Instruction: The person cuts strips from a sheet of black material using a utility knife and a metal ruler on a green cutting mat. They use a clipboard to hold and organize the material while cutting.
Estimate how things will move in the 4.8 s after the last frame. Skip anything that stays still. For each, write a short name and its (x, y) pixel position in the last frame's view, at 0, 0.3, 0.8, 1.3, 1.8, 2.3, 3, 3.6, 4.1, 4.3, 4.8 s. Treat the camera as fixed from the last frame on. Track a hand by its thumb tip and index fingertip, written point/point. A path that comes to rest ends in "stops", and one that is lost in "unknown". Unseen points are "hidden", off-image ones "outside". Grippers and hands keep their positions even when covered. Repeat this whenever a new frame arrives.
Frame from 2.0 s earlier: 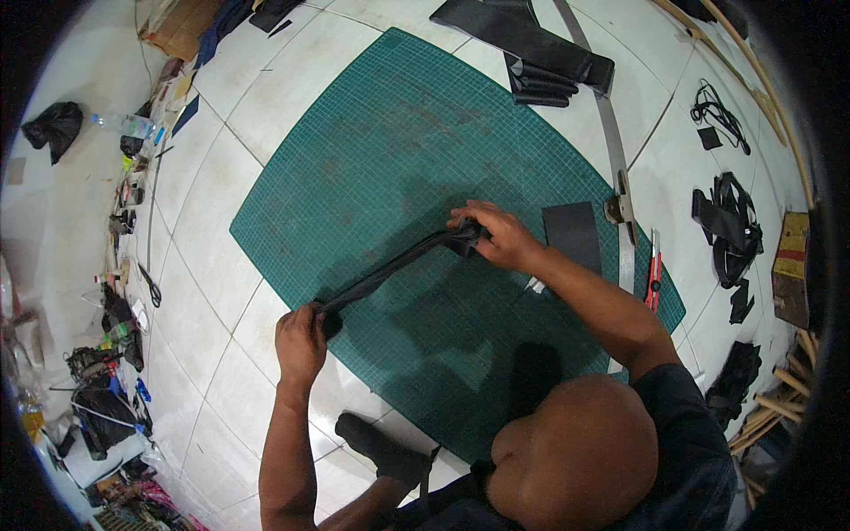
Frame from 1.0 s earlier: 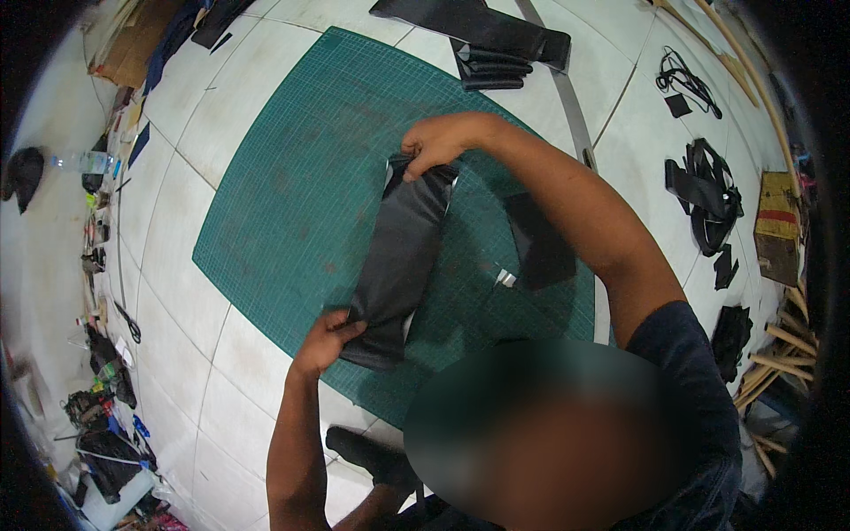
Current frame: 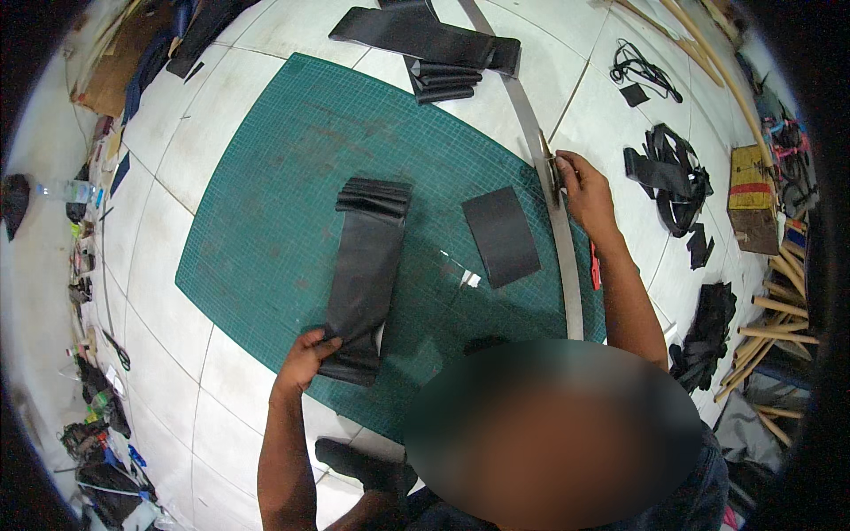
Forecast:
large metal clip: (554, 174) (443, 314) (429, 321) (413, 334) (395, 264) (391, 269) (383, 281) stops
left hand: (340, 340)/(341, 343) (336, 342)/(339, 343) (335, 342)/(337, 344) (335, 343)/(338, 344) (336, 343)/(339, 345) (337, 342)/(337, 347) (336, 342)/(340, 343) (339, 341)/(344, 339) (337, 338)/(293, 314) (387, 334)/(320, 299) (385, 327)/(323, 295)
right hand: (562, 160)/(558, 153) (455, 290)/(447, 298) (440, 315)/(454, 313) (433, 320)/(441, 332) (414, 259)/(417, 267) (410, 270)/(413, 279) (401, 285)/(407, 291) (400, 286)/(407, 290) stops

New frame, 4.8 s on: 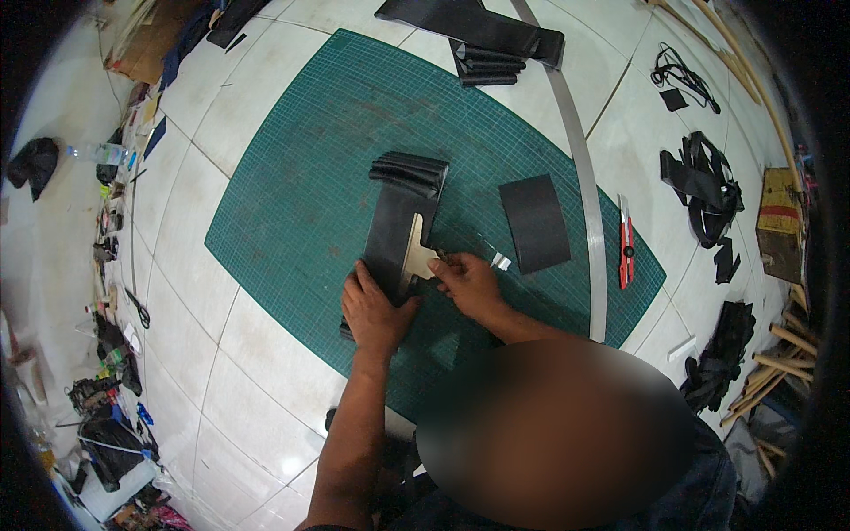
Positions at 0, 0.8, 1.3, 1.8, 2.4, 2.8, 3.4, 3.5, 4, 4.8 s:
folded black material strip: (390, 247) (371, 248) (358, 249) (340, 258) (330, 274) (333, 269) (335, 263) stops
large metal clip: (418, 258) (386, 281) (349, 294) stops
red utility knife: (627, 244) (625, 238) (623, 234) (598, 240) (496, 235) (479, 277) (457, 248) (455, 246) (454, 236) (486, 222)
left hand: (413, 301)/(355, 263) (367, 317)/(328, 257) (386, 258)/(336, 231) (425, 231)/(416, 207) (402, 243)/(385, 220) (403, 235)/(385, 211) (410, 235)/(388, 206) (412, 235)/(390, 207) (416, 238)/(392, 208) (420, 239)/(378, 198)
right hand: (429, 265)/(440, 266) (401, 314)/(411, 299) (611, 250)/(634, 242) (595, 261)/(606, 256) (505, 262)/(498, 258) (492, 300)/(494, 272) (466, 270)/(468, 241) (465, 268)/(466, 239) (469, 260)/(468, 232) (494, 250)/(502, 222)

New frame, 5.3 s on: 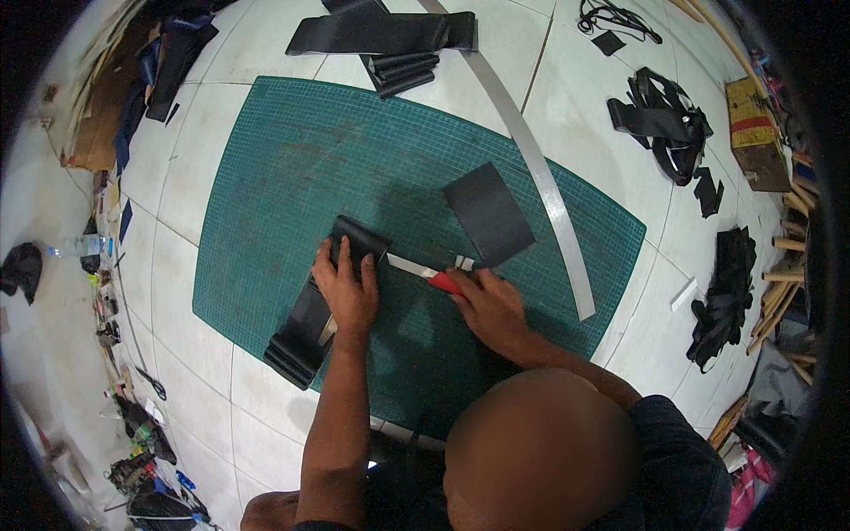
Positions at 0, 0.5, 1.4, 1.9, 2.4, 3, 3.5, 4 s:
red utility knife: (440, 279) (412, 258) (427, 213) (441, 283) (412, 261) (379, 224) (443, 227) (442, 268)
left hand: (367, 259)/(346, 238) (371, 261)/(347, 237) (380, 260)/(327, 232) (365, 258)/(342, 236) (370, 260)/(343, 236) (374, 262)/(345, 237) (379, 264)/(311, 237) (357, 260)/(329, 236)
right hand: (457, 297)/(454, 272) (427, 277)/(422, 248) (443, 237)/(444, 206) (457, 305)/(453, 276) (431, 280)/(425, 253) (401, 241)/(395, 215) (455, 254)/(460, 223) (459, 291)/(458, 263)

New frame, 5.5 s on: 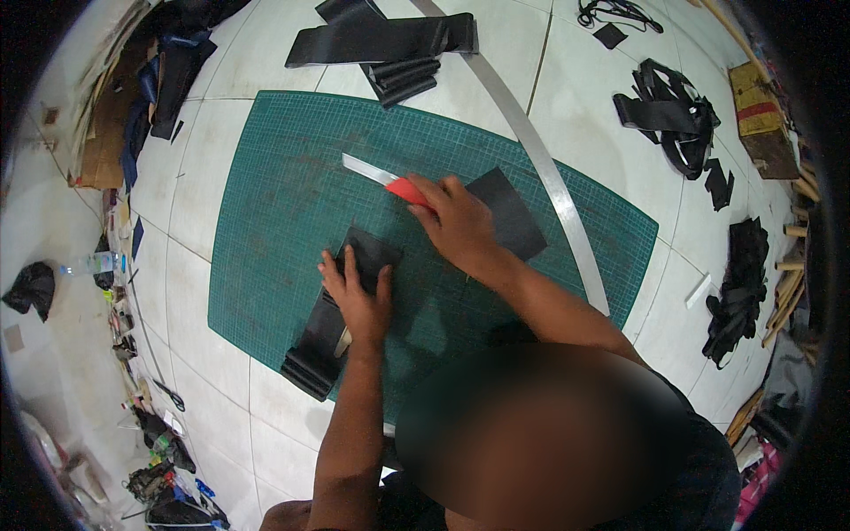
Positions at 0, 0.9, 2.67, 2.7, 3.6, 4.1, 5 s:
red utility knife: (397, 186) (443, 294) (452, 267) (452, 271) (428, 267) (394, 188) (454, 289)
left hand: (385, 270)/(347, 247) (368, 267)/(342, 249) (364, 272)/(328, 252) (367, 271)/(333, 250) (382, 274)/(347, 250) (382, 274)/(338, 250) (367, 277)/(339, 255)
right hand: (416, 212)/(416, 177) (464, 313)/(461, 285) (470, 293)/(470, 262) (471, 297)/(470, 267) (447, 288)/(442, 260) (412, 215)/(414, 184) (472, 311)/(471, 280)

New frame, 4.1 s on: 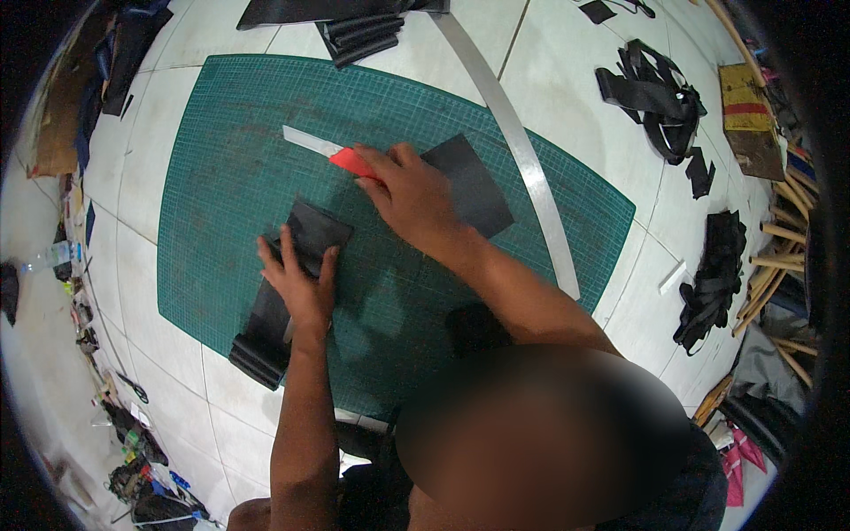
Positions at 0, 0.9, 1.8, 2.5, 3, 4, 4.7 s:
red utility knife: (341, 155) (409, 267) (361, 232) (410, 207) (416, 249) (379, 247) (360, 227)
left hand: (331, 250)/(283, 225) (314, 254)/(284, 231) (331, 257)/(298, 227) (295, 262)/(255, 244) (280, 245)/(260, 229) (336, 254)/(306, 221) (336, 255)/(309, 223)
right hand: (362, 185)/(364, 150) (429, 292)/(428, 257) (387, 256)/(379, 227) (424, 239)/(431, 201) (435, 279)/(439, 244) (402, 270)/(398, 239) (382, 248)/(376, 218)

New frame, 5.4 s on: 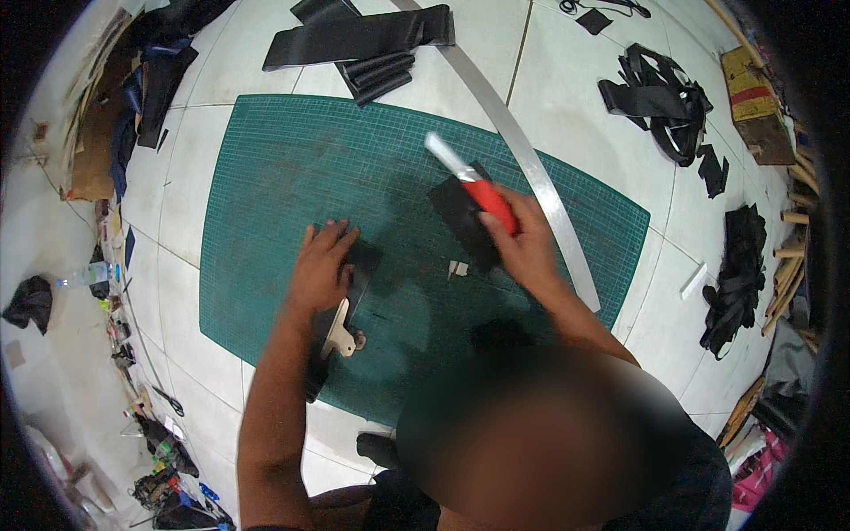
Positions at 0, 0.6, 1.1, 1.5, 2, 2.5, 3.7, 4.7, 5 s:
folded black material strip: (329, 313) (323, 316) (323, 326) (296, 284) (303, 277) (314, 295) (313, 276) (311, 285) (311, 287)
large metal clip: (341, 335) (341, 335) (341, 335) (312, 275) (271, 293) (282, 317) stops
red utility knife: (475, 185) (539, 185) (546, 186) (547, 186) (495, 198) (419, 259) (379, 262) (372, 247) (367, 241)
left hand: (344, 265)/(353, 226) (343, 267)/(357, 238) (338, 277)/(350, 264) (261, 221)/(261, 210) (279, 346)/(278, 339) (280, 318)/(244, 308) (346, 272)/(297, 250) (332, 261)/(310, 249) (342, 255)/(314, 245)
right hand: (485, 219)/(497, 187) (540, 217)/(554, 193) (544, 216)/(557, 194) (544, 219)/(558, 194) (500, 232)/(511, 198) (450, 284)/(443, 251) (409, 282)/(398, 251) (402, 269)/(391, 240) (395, 260)/(384, 232)

